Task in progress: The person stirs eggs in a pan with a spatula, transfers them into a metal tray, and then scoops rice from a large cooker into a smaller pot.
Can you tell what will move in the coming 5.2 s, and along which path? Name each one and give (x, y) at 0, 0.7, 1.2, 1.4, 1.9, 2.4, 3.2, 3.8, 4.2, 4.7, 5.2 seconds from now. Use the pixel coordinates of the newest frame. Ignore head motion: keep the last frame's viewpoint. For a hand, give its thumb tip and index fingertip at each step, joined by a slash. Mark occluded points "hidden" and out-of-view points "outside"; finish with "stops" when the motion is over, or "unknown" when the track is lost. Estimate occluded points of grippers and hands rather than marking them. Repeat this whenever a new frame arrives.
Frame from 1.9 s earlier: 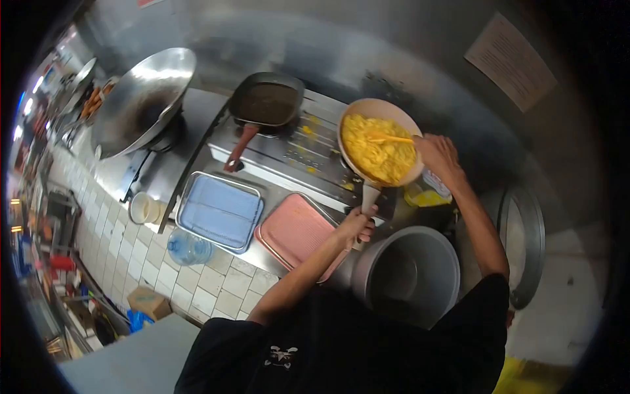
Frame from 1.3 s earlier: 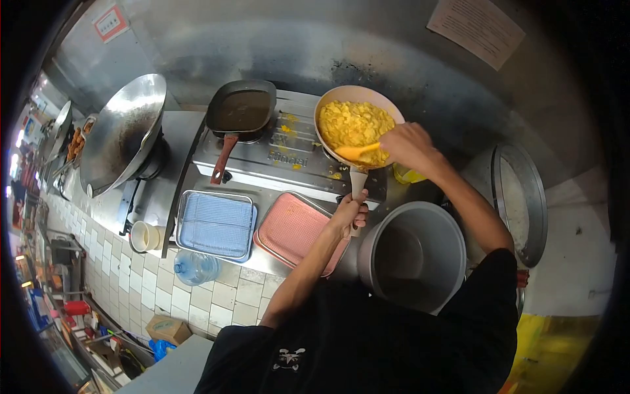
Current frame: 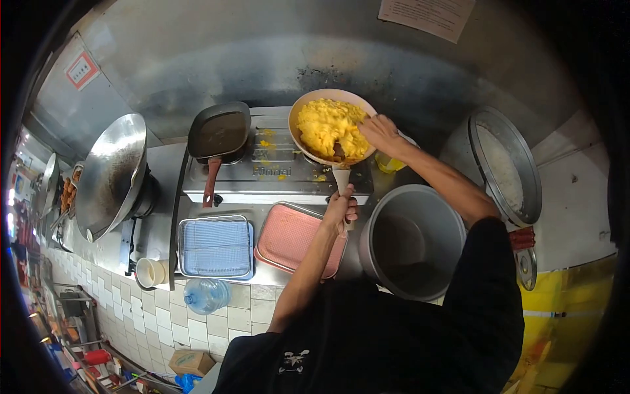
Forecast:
orange spatula: (349, 133) (356, 119) (347, 116) (349, 139) (340, 126) (331, 122) (313, 138) (339, 97) (376, 127) (365, 141) (376, 114)
right hand: (368, 132)/(370, 130) (378, 114)/(379, 113) (369, 112)/(369, 111) (368, 124)/(369, 125) (359, 120)/(359, 119) (346, 114)/(346, 113) (334, 132)/(335, 130) (354, 95)/(361, 94) (394, 129)/(399, 128) (382, 125)/(391, 125) (389, 103)/(392, 96)

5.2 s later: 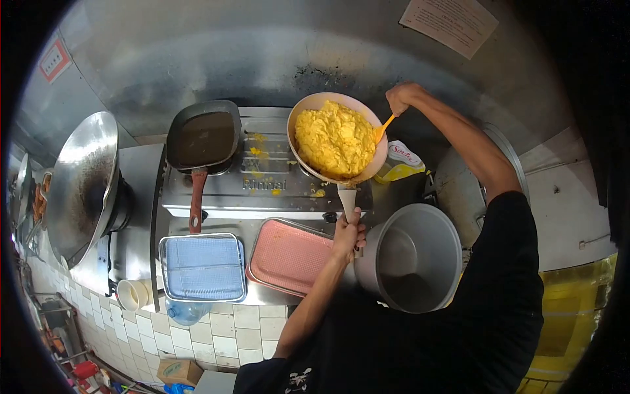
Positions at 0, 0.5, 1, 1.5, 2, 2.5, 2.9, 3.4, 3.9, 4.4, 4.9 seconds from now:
beige frying pan with scrambled eggs: (338, 138) (336, 136) (339, 138) (343, 140) (349, 140) (347, 137) (350, 139) (355, 139) (360, 141) (357, 140) (344, 140)
orange spatula: (384, 127) (351, 92) (301, 105) (373, 162) (377, 103) (360, 114) (361, 138) (361, 133) (376, 133) (347, 109) (298, 110)
right hand: (399, 117)/(402, 109) (360, 81)/(359, 78) (303, 89)/(305, 88) (399, 153)/(400, 149) (397, 99)/(394, 97) (381, 112)/(369, 110) (384, 131)/(379, 124) (376, 138)/(376, 137) (388, 124)/(389, 124) (372, 99)/(369, 99) (294, 90)/(291, 87)

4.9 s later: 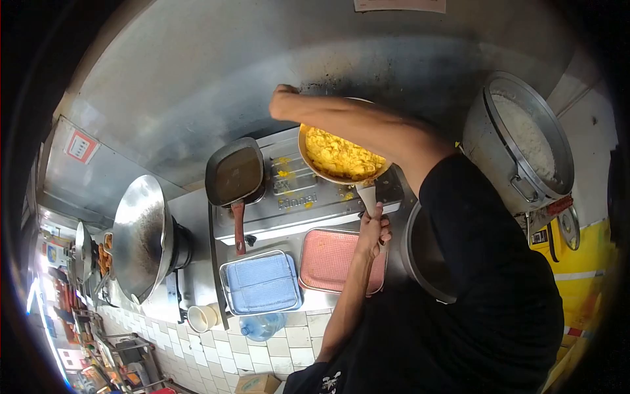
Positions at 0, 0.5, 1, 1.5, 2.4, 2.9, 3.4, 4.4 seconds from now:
orange spatula: (303, 128) (333, 144) (371, 166) (365, 171) (345, 142) (337, 137) (356, 140) (367, 129)
right hand: (292, 112)/(290, 110) (298, 151)/(296, 150) (389, 150)/(388, 148) (383, 161)/(384, 159) (357, 135)/(361, 135) (349, 134)/(350, 133) (375, 132)/(376, 132) (386, 115)/(386, 113)

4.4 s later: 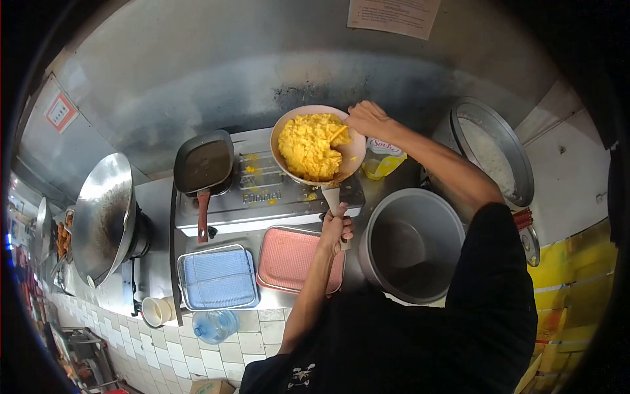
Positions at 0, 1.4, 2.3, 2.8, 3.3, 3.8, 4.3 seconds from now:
orange spatula: (339, 133) (337, 144) (341, 142) (336, 119) (332, 158) (332, 162) (321, 170)
right hand: (358, 123)/(358, 121) (354, 144)/(353, 140) (364, 141)/(363, 141) (346, 118)/(346, 117) (358, 145)/(357, 144) (358, 156)/(358, 154) (340, 165)/(345, 163)

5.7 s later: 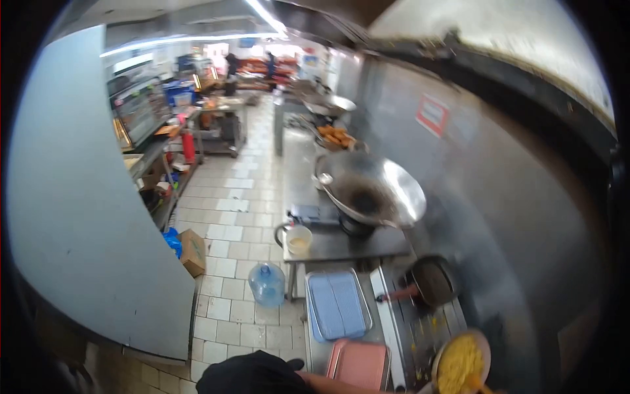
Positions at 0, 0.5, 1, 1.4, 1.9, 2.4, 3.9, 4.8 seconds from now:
orange spatula: (478, 385) (477, 381) (478, 356) (463, 377) (458, 371) (482, 376) (457, 359) (471, 358)
left hand: (433, 387)/(426, 390) outside stops
right hand: (498, 389)/outside (489, 392)/(489, 393) (482, 363)/(483, 361) (475, 389)/(475, 387) (465, 388)/(465, 389) (483, 385)/(484, 386) (457, 374)/(456, 375) (480, 374)/(479, 371)

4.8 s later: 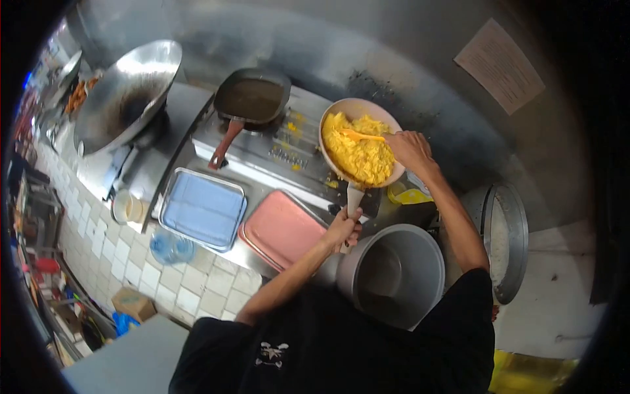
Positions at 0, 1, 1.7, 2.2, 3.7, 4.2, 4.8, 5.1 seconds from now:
beige frying pan with scrambled eggs: (361, 143) (350, 146) (358, 145) (369, 148) (315, 246) (178, 263) (151, 227) (160, 202)
orange spatula: (367, 137) (379, 122) (382, 154) (418, 180) (374, 185) (290, 236) (233, 203) (228, 192)
left hand: (363, 209)/(358, 214) (359, 207)/(360, 206) (349, 202)/(355, 214) (340, 211)/(336, 210) (302, 317)/(296, 324) (195, 332)/(191, 337) (155, 294)/(153, 297) (153, 280)/(150, 283)
right hand: (394, 146)/(391, 143) (397, 127)/(401, 128) (405, 165)/(405, 159) (438, 199)/(437, 190) (405, 205)/(400, 194) (327, 258)/(324, 245) (253, 221)/(254, 213) (247, 201)/(245, 196)

